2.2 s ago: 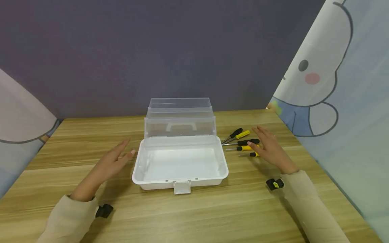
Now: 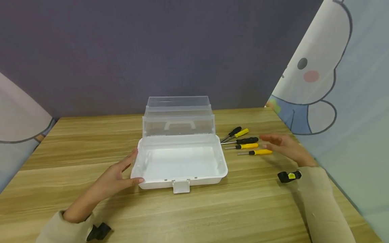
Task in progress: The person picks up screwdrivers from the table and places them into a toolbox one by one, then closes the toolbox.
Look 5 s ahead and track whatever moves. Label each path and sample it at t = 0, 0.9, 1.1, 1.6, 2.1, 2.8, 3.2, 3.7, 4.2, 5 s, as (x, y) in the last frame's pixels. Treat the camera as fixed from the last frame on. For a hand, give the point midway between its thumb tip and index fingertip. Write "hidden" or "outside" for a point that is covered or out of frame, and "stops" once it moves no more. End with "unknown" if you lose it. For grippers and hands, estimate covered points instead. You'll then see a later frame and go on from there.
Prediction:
right hand: (265, 142) (269, 148) (269, 149) (266, 151) (265, 152) (264, 152) (264, 153) (264, 153) (265, 152) (266, 149)

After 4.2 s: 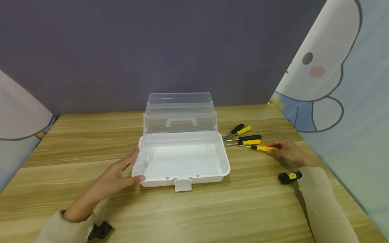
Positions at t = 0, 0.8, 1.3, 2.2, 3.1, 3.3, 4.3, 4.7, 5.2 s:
yellow screwdriver with black collar: (258, 148) (258, 144) (256, 141) (247, 139) (229, 142) (227, 140) (208, 133) (202, 133) (195, 130)
right hand: (269, 150) (270, 147) (267, 143) (259, 141) (237, 145) (236, 143) (217, 137) (211, 136) (205, 133)

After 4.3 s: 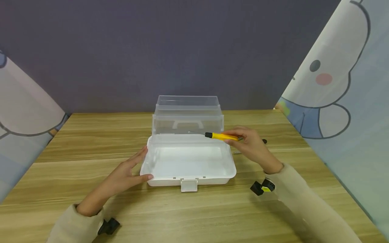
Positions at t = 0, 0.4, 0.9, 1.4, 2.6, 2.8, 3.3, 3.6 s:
yellow screwdriver with black collar: (215, 136) (209, 135) (203, 132) (199, 124) (187, 112) (185, 111) (181, 109) (180, 109)
right hand: (224, 139) (218, 138) (212, 135) (209, 126) (195, 111) (192, 111) (188, 109) (187, 109)

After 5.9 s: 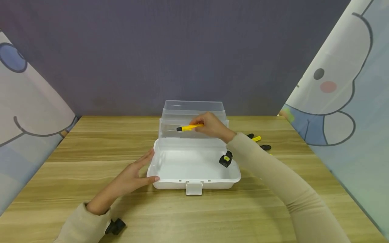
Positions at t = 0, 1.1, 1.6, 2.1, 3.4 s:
yellow screwdriver with black collar: (184, 128) (185, 133) (184, 138) stops
right hand: (191, 128) (191, 133) (190, 139) (192, 139) (205, 140)

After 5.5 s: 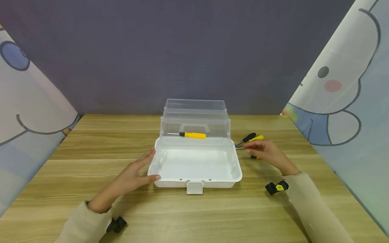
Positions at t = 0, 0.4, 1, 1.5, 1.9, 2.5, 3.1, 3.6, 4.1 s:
right hand: (248, 150) (252, 150) (258, 151) (261, 151) (263, 152) (265, 154) stops

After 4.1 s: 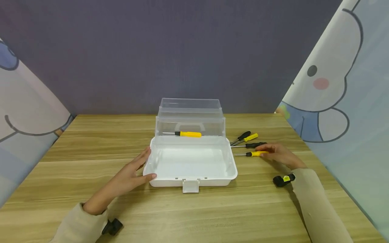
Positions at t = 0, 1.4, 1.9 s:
yellow screwdriver with black collar: (253, 154) (253, 151) (254, 146)

